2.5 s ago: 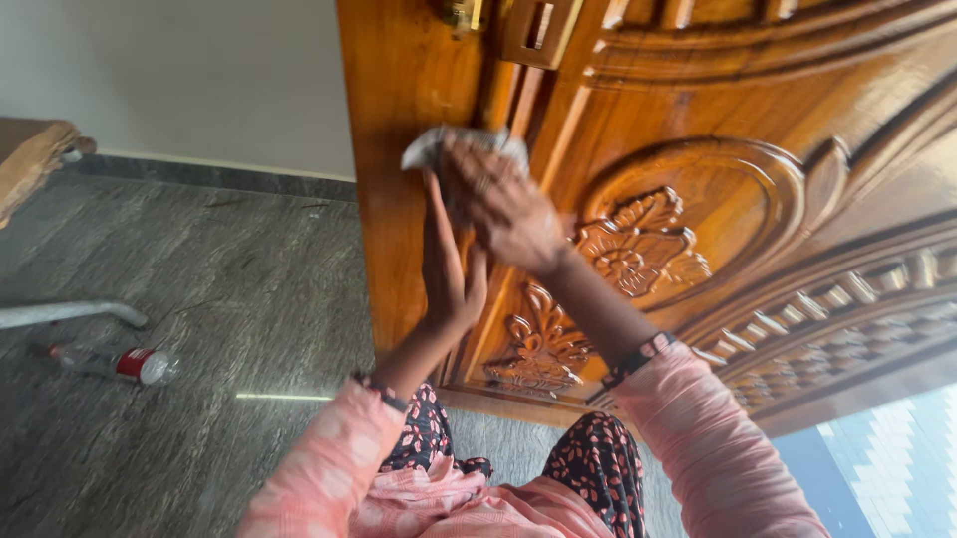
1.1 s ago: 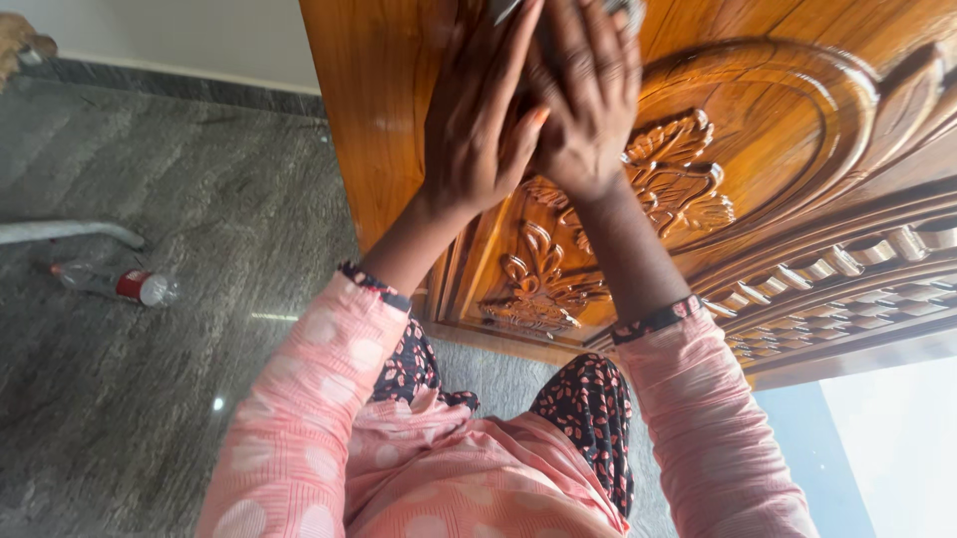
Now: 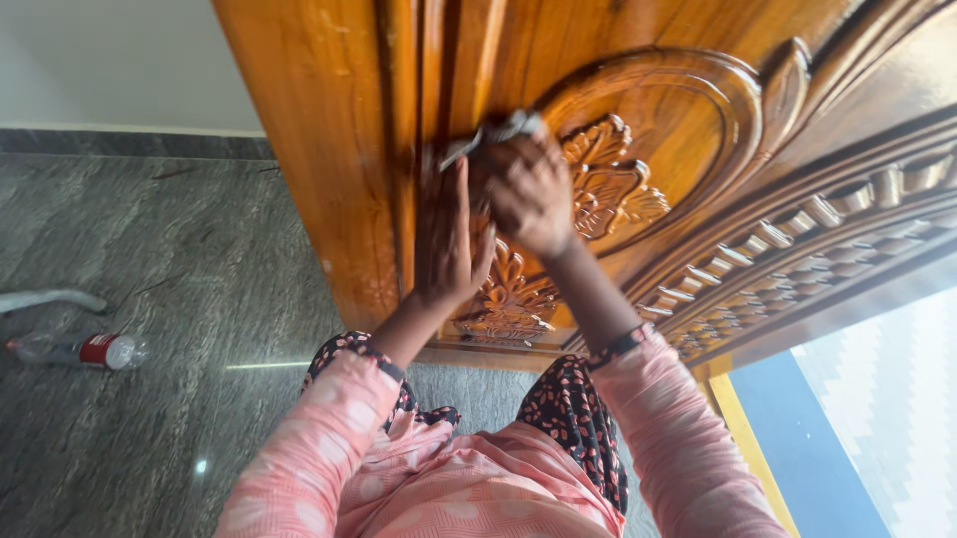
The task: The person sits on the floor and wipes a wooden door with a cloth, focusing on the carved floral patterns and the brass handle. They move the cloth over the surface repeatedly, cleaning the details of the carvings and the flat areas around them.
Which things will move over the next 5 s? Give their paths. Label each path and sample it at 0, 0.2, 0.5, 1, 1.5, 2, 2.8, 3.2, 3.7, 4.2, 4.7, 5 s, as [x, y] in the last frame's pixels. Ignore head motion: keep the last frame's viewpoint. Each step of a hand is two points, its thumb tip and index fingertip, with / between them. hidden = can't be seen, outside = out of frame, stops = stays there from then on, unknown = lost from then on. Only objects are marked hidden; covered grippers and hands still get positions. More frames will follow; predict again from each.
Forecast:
grey cleaning cloth: [490, 142] [619, 51] [736, 151] [767, 152] [548, 127] [580, 246] [636, 70] [718, 217] [749, 170] [863, 75] [662, 275] [643, 289]
left hand: [492, 224]/[458, 166] [511, 186]/[496, 127] [505, 200]/[502, 155] [504, 209]/[495, 164] [501, 222]/[489, 174] [506, 232]/[505, 182] [497, 223]/[495, 183] [500, 217]/[505, 185] [499, 217]/[505, 188] [496, 219]/[503, 194] [493, 233]/[496, 206] [484, 232]/[485, 202]
right hand: [491, 196]/[488, 178] [608, 98]/[610, 54] [716, 183]/[763, 140] [728, 174]/[817, 153] [523, 164]/[537, 119] [582, 265]/[569, 242] [612, 97]/[644, 49] [692, 230]/[742, 217] [719, 178]/[794, 163] [937, 66]/outside [646, 275]/[693, 263] [625, 295]/[666, 283]

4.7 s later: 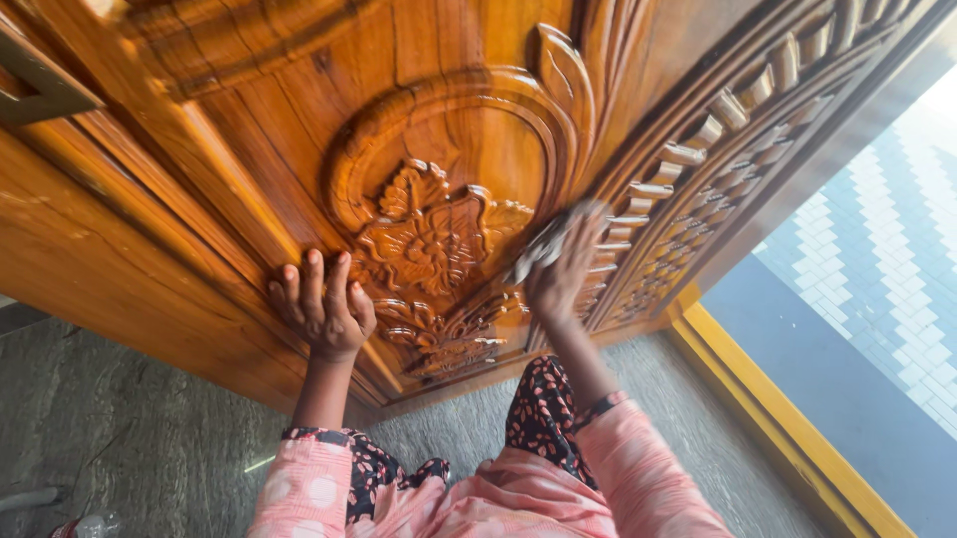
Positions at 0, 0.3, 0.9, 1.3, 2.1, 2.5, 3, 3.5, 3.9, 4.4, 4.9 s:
grey cleaning cloth: [553, 242] [543, 263] [698, 100] [560, 252] [632, 226] [530, 268] [636, 255] [629, 246] [709, 245] [645, 247] [639, 245]
left hand: [355, 286]/[343, 257] [346, 288]/[329, 258] [358, 275]/[345, 249] [335, 283]/[321, 254] [329, 258]/[304, 226] [510, 316]/[505, 290] [537, 303]/[543, 277] [540, 306]/[548, 281] [540, 308]/[550, 285] [535, 307]/[543, 285] [532, 308]/[541, 286]
right hand: [540, 248]/[577, 218] [531, 275]/[560, 249] [688, 108]/[744, 60] [550, 261]/[589, 231] [623, 230]/[672, 212] [521, 284]/[527, 255] [601, 273]/[636, 256] [592, 260]/[643, 237] [696, 246]/[740, 238] [656, 261]/[656, 240] [636, 259]/[653, 230]

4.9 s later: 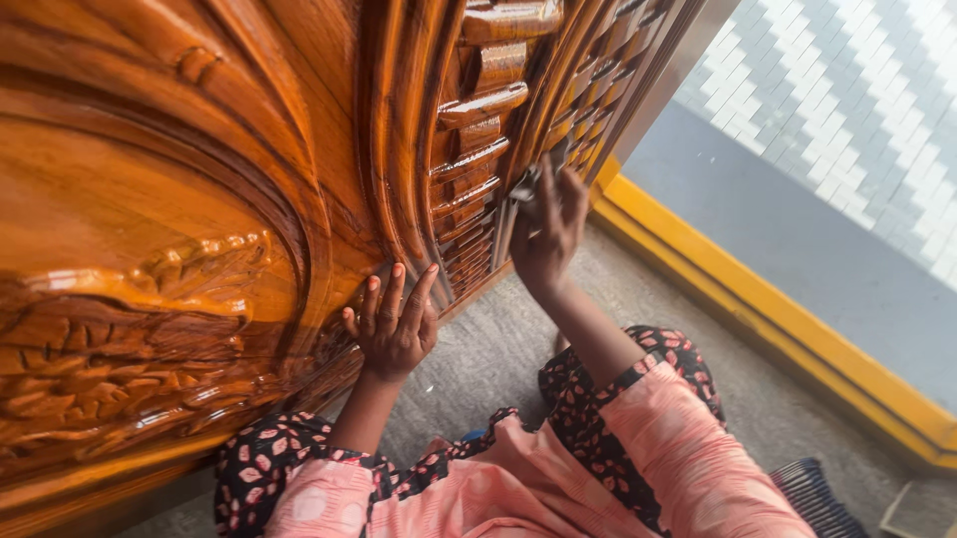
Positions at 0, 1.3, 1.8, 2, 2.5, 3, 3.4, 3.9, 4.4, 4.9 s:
grey cleaning cloth: [538, 179] [481, 233] [470, 240] [446, 242] [491, 222] [451, 239] [487, 232] [482, 233] [451, 232] [480, 229]
left hand: [426, 298]/[428, 268] [446, 279]/[446, 241] [451, 283]/[451, 250] [447, 287]/[450, 254] [442, 283]/[446, 249] [447, 289]/[443, 257] [443, 286]/[441, 251] [440, 285]/[450, 255] [441, 285]/[441, 251] [440, 284]/[443, 248]
right hand: [541, 197]/[550, 156] [480, 228]/[492, 200] [456, 252]/[459, 239] [441, 267]/[440, 248] [492, 222]/[491, 216] [445, 245]/[454, 231] [477, 235]/[487, 217] [473, 236]/[480, 213] [445, 234]/[454, 200] [464, 231]/[498, 212]

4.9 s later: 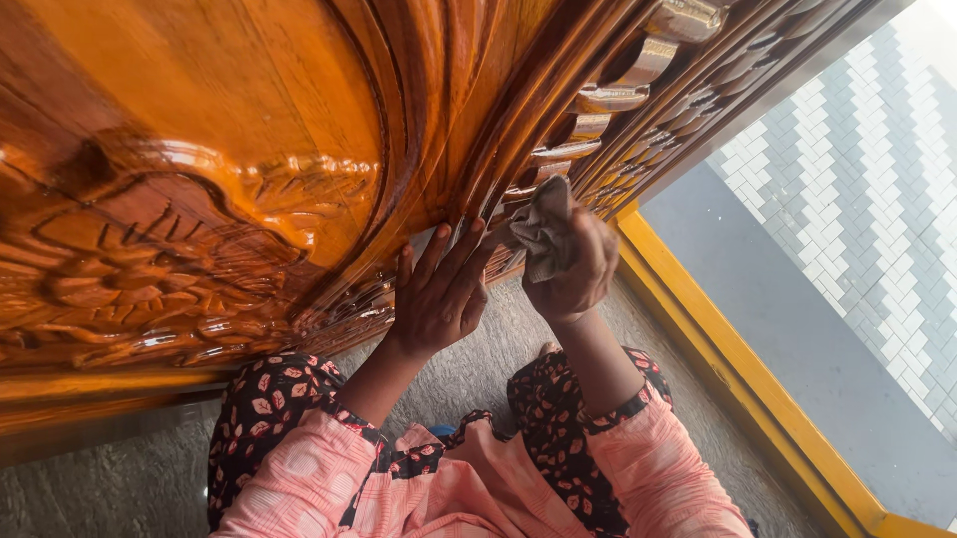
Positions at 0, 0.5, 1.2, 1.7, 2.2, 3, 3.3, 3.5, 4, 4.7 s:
grey cleaning cloth: [544, 227] [513, 221] [571, 204] [544, 216] [527, 248] [474, 253] [452, 291] [429, 273] [455, 237] [409, 298]
left hand: [476, 275]/[490, 239] [477, 277]/[493, 251] [474, 273]/[488, 243] [472, 270]/[491, 242] [472, 301]/[470, 259] [456, 333]/[431, 272] [440, 324]/[408, 275] [416, 304]/[401, 281] [443, 267]/[439, 229] [414, 319]/[407, 297]
right hand: [525, 226]/[570, 214] [510, 231]/[533, 192] [560, 216]/[590, 176] [538, 223]/[561, 190] [506, 251]/[544, 241] [448, 282]/[444, 244] [440, 308]/[426, 275] [439, 288]/[437, 280] [456, 257]/[454, 240] [430, 314]/[416, 305]

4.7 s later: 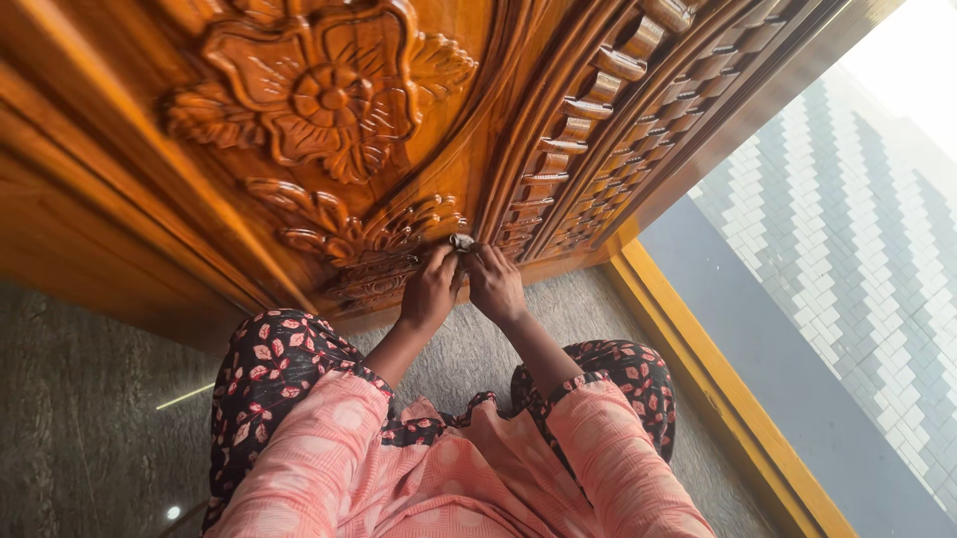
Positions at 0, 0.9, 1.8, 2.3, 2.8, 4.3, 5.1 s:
grey cleaning cloth: [461, 248] [453, 237] [387, 214] outside [358, 160] [203, 288] outside
left hand: [462, 268]/[459, 249] [456, 264]/[463, 236] [384, 282]/[383, 238] [268, 38]/outside [348, 233]/[320, 185] [247, 343]/[168, 303] outside
right hand: [476, 264]/[467, 252] [454, 261]/[465, 233] [421, 253]/[405, 234] outside [361, 197]/[342, 171] [250, 315]/[191, 299] outside

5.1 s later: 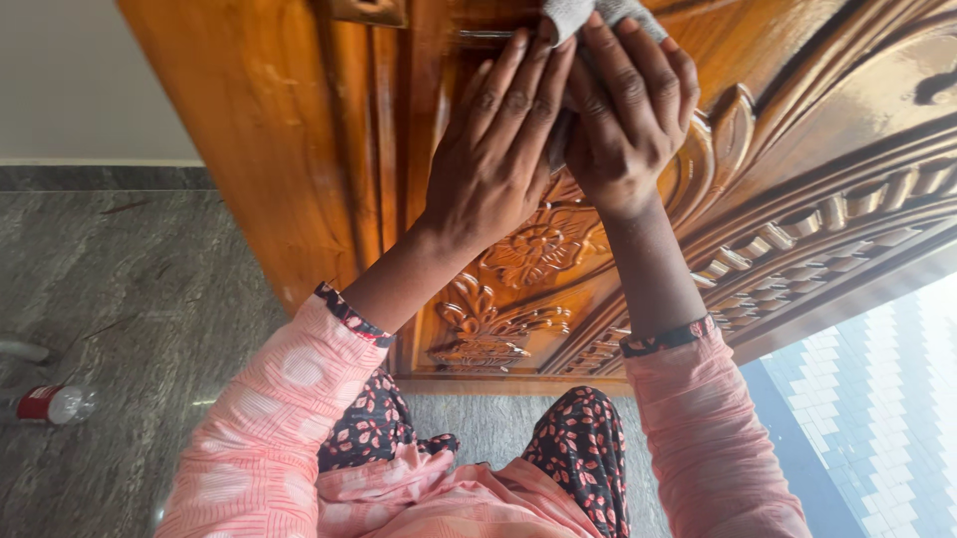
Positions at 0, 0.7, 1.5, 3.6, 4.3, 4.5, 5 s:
grey cleaning cloth: [591, 30] [724, 124] [341, 94] outside outside outside outside
left hand: [541, 131]/[558, 50] [660, 170]/[693, 133] [316, 152]/[299, 101] outside [446, 120]/[455, 17] outside [518, 119]/[505, 39]
right hand: [574, 71]/[569, 44] [658, 175]/[699, 140] [351, 158]/[331, 94] unknown

